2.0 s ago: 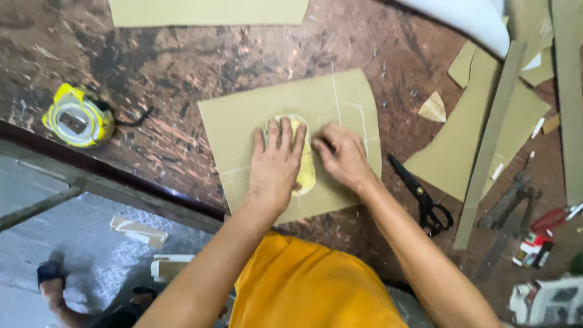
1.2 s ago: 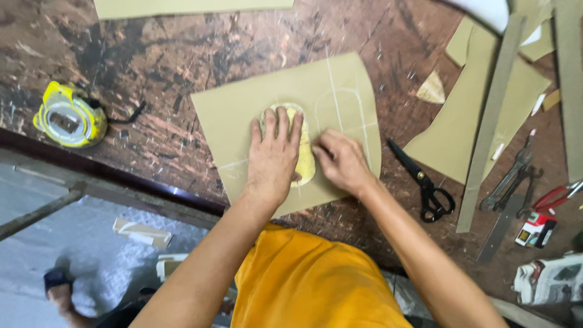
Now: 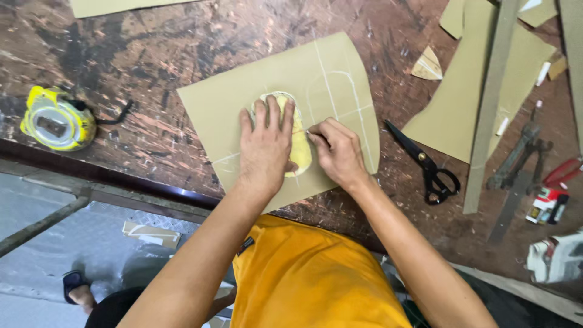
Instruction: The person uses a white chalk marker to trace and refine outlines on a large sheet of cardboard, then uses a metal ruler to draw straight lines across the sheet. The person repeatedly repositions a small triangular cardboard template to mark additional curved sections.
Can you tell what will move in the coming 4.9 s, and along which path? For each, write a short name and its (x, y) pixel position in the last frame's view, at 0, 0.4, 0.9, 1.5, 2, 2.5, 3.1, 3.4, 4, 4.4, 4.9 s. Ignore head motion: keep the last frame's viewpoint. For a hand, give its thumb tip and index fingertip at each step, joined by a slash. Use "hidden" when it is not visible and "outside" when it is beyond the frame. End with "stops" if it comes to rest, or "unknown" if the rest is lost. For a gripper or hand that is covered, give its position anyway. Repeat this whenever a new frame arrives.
yellow oval template: (293, 135) (294, 135) (292, 134) (275, 124) (279, 127) stops
small white chalk piece: (308, 133) (310, 136) (330, 147) (310, 159) (309, 151) (311, 161) (310, 161) (308, 167) (299, 175) (289, 181) (303, 170)
left hand: (290, 170)/(286, 100) (292, 169)/(287, 98) (291, 169)/(286, 98) (285, 167)/(297, 148) (283, 173)/(302, 153) (283, 170)/(305, 155) (275, 164)/(303, 158) (276, 165)/(305, 158) stops
right hand: (312, 138)/(312, 134) (315, 140)/(316, 140) (335, 152)/(331, 142) (298, 172)/(303, 157) (313, 153)/(314, 149) (314, 166)/(316, 163) (313, 165)/(315, 163) (313, 170)/(315, 172) (302, 179)/(302, 178) (294, 183)/(294, 182) (305, 173)/(308, 171)

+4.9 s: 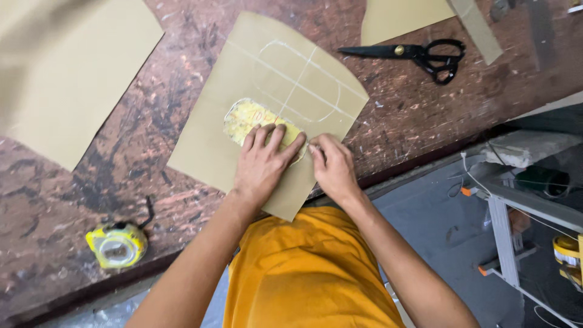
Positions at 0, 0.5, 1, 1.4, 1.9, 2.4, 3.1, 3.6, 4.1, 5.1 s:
yellow oval template: (264, 128) (262, 128) (267, 132) (269, 132) (268, 137) (276, 131) (276, 130) (271, 128) (258, 126) (255, 110)
small white chalk piece: (310, 145) (305, 133) (310, 136) (310, 136) (287, 117) (262, 96) (265, 95) (247, 100) (235, 114) (235, 95)
left hand: (288, 157)/(303, 133) (292, 156)/(292, 131) (298, 158)/(291, 129) (300, 156)/(278, 121) (277, 124)/(262, 113) (292, 120)/(271, 108) (293, 118)/(276, 108) (294, 116)/(285, 107) (299, 114)/(289, 102) (297, 111)/(284, 99)
right hand: (312, 146)/(314, 143) (311, 145)/(305, 133) (304, 150)/(304, 137) (304, 153)/(303, 139) (314, 151)/(308, 139) (268, 93)/(259, 91) (271, 93)/(268, 89) (251, 95)/(248, 91) (240, 109)/(238, 103) (235, 88)/(230, 85)

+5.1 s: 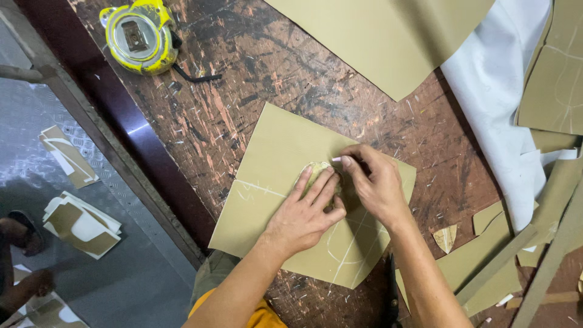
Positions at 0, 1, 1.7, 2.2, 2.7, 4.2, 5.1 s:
small white chalk piece: (336, 159) (329, 164) (341, 167) (320, 163) (319, 163) (303, 176) (343, 168)
left hand: (324, 217)/(334, 203) (326, 221)/(338, 213) (331, 219)/(339, 204) (334, 222)/(345, 212) (334, 221)/(342, 210) (338, 224)/(351, 211) (333, 215)/(339, 194)
right hand: (344, 160)/(345, 153) (337, 169)/(335, 162) (348, 171)/(348, 165) (330, 167)/(329, 161) (325, 165)/(327, 161) (313, 179)/(310, 173) (346, 187)/(336, 168)

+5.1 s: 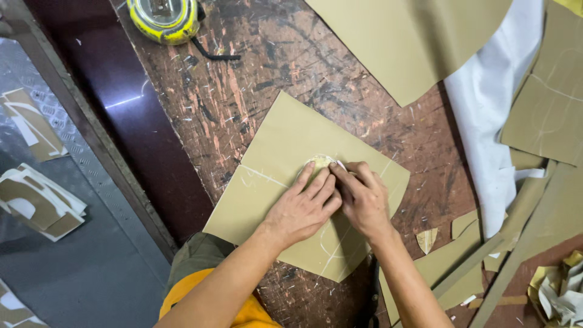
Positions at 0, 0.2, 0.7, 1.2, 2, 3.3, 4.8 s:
yellow oval template: (315, 170) (305, 187) (308, 184) (321, 172) (323, 177) (314, 188) (320, 189)
small white chalk piece: (341, 165) (340, 165) (342, 161) (283, 207) hidden (305, 180) (312, 167)
left hand: (326, 211)/(333, 191) (328, 225)/(330, 192) (329, 219)/(334, 190) (330, 222)/(330, 204) (344, 212)/(344, 183) (338, 228)/(341, 199) (341, 235)/(345, 218)
right hand: (341, 184)/(334, 164) (340, 181)/(332, 163) (341, 177)/(336, 161) (301, 208)/(286, 200) (294, 218)/(287, 213) (311, 185)/(309, 175) (318, 175)/(319, 169)

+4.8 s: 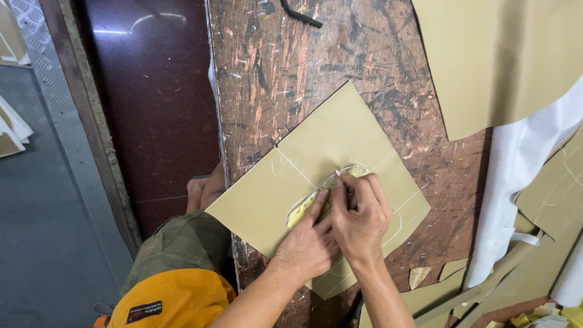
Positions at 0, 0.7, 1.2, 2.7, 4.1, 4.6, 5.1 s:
small white chalk piece: (338, 173) (324, 184) (310, 197) (357, 185) (302, 189) (289, 198) (293, 194)
left hand: (334, 249)/(340, 232) (334, 248)/(342, 226) (331, 248)/(342, 225) (306, 199)/(317, 200) (304, 188)/(331, 212) (308, 182)/(332, 212) (296, 193)/(332, 215)
right hand: (341, 183)/(345, 177) (328, 190)/(331, 185) (315, 203)/(316, 197) (346, 201)/(351, 178) (301, 197)/(307, 191) (291, 206)/(292, 200) (296, 204)/(298, 198)

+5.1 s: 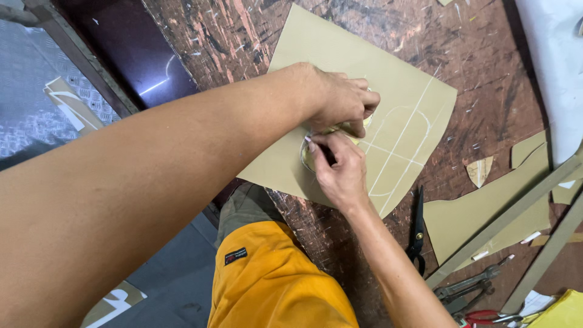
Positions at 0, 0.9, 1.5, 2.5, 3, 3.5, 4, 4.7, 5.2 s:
yellow oval template: (339, 129) (340, 131) (339, 130) (341, 129) (333, 129) (325, 124) (296, 96) outside outside
small white chalk piece: (308, 138) (303, 162) (330, 168) (322, 180) (417, 218) (377, 260) (384, 261) hidden hidden
left hand: (313, 137)/(357, 144) (299, 154)/(361, 140) (299, 157)/(362, 136) (301, 159)/(365, 133) (340, 127)/(361, 83) (316, 117)/(319, 77) (282, 68)/(279, 37) (282, 0)/outside (237, 102)/(246, 80)
right hand: (314, 146)/(314, 140) (308, 171)/(307, 162) (335, 171)/(334, 168) (327, 183)/(326, 176) (428, 213)/(418, 214) (379, 244)/(375, 225) (386, 249)/(386, 230) (448, 176)/(472, 173) (432, 232)/(437, 228)

